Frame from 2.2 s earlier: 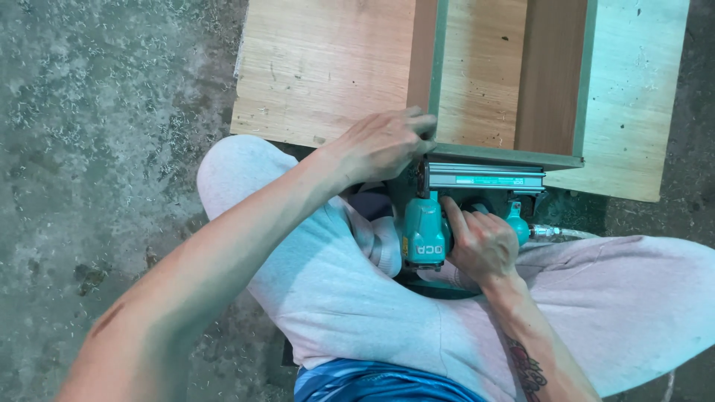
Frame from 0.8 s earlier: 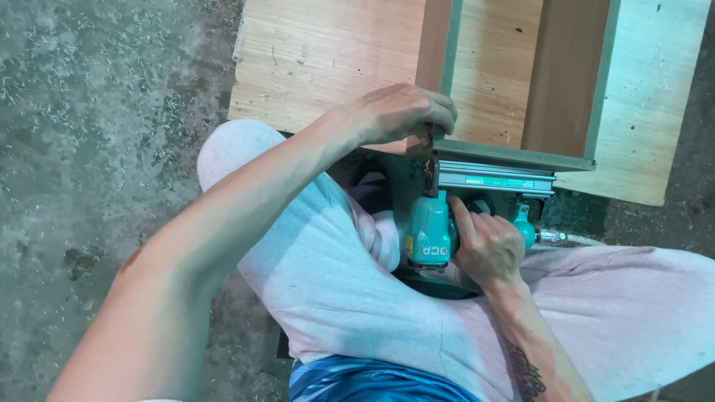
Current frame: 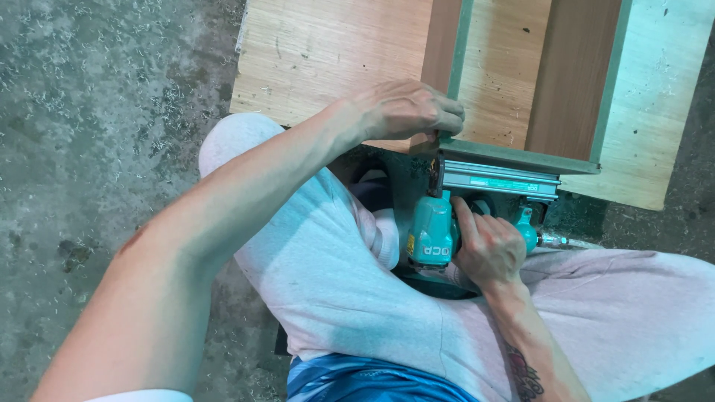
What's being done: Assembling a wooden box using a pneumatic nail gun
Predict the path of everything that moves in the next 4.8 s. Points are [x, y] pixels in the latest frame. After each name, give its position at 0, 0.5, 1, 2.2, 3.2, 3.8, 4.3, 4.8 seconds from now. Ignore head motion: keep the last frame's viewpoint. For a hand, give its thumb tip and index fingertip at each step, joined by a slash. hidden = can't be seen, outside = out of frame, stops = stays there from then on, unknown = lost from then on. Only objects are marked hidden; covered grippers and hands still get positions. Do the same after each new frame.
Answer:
left hand: [438, 132]/[444, 134] [437, 125]/[471, 104] [434, 129]/[466, 107] [409, 163]/[411, 115] [414, 157]/[417, 131] [427, 170]/[439, 135] [410, 161]/[413, 137] [417, 158]/[419, 150]
right hand: [468, 224]/[454, 193] [459, 221]/[459, 193] [461, 216]/[463, 194] [467, 221]/[458, 200] [456, 228]/[447, 196] [451, 237]/[447, 197] [451, 229]/[449, 194] [451, 240]/[454, 197]

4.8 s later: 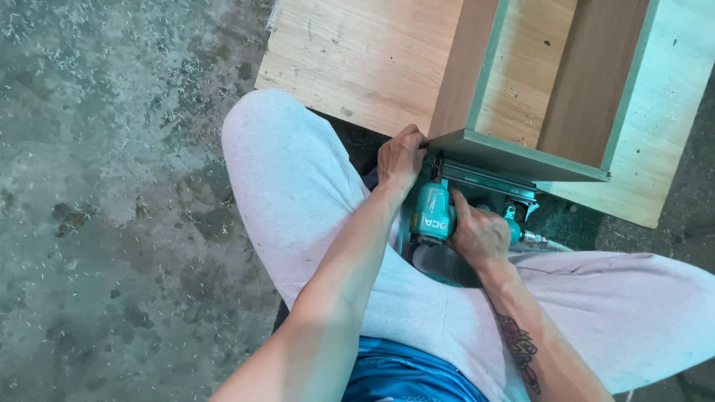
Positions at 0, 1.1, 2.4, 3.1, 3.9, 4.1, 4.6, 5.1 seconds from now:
right hand: [451, 234]/[456, 192] [456, 217]/[452, 190] [455, 212]/[451, 190] [452, 213]/[450, 188] [451, 210]/[450, 194] [449, 210]/[449, 195] [442, 226]/[442, 191] [445, 226]/[451, 185]

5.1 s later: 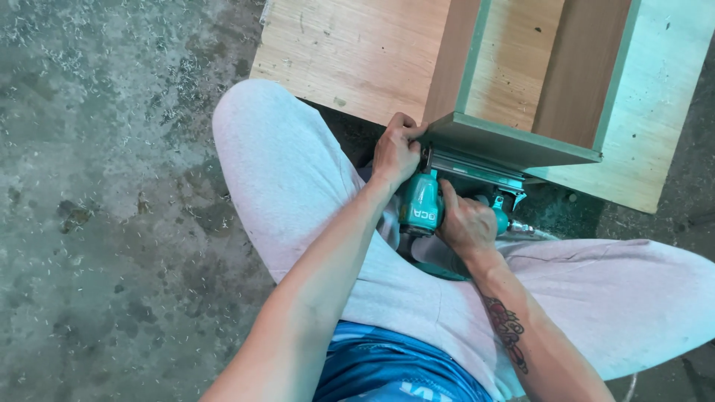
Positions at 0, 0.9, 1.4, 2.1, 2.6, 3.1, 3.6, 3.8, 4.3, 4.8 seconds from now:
teal pneumatic nail gun: [451, 195] [449, 193] [451, 192] [450, 191] [453, 191] [458, 193] [459, 190] [460, 191] [463, 190] [583, 202]
left hand: [414, 145]/[427, 130] [401, 139]/[425, 129] [397, 138]/[420, 128] [398, 136]/[417, 126] [399, 137]/[418, 126] [397, 139]/[416, 127] [397, 138]/[416, 126] [397, 138]/[415, 126] [406, 141]/[425, 124] [424, 146]/[421, 110]
right hand: [440, 220]/[444, 179] [433, 208]/[443, 177] [437, 206]/[444, 178] [440, 206]/[444, 173] [442, 203]/[445, 179] [444, 202]/[448, 173] [444, 200]/[451, 176] [445, 200]/[450, 177] [448, 202]/[451, 174] [582, 219]/[567, 178]

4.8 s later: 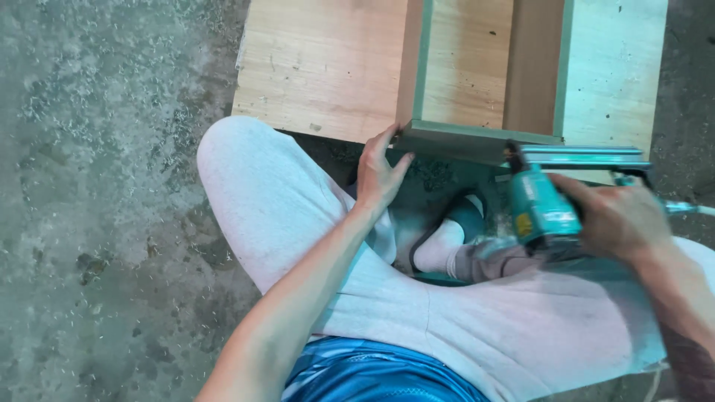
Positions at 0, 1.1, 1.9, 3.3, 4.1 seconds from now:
teal pneumatic nail gun: [570, 195] [623, 131] [659, 145] stops
open wooden box frame: [488, 67] [488, 67] [532, 15] [527, 25] [512, 52]
left hand: [407, 158]/[399, 125] [406, 136]/[395, 125] [423, 68]/[415, 37] [418, 39]/[408, 34] [419, 81]/[402, 77]
right hand: [578, 214]/[555, 174] [612, 149]/[633, 127] [536, 112]/[562, 76] [560, 86]/[544, 84] [524, 120]/[525, 127]

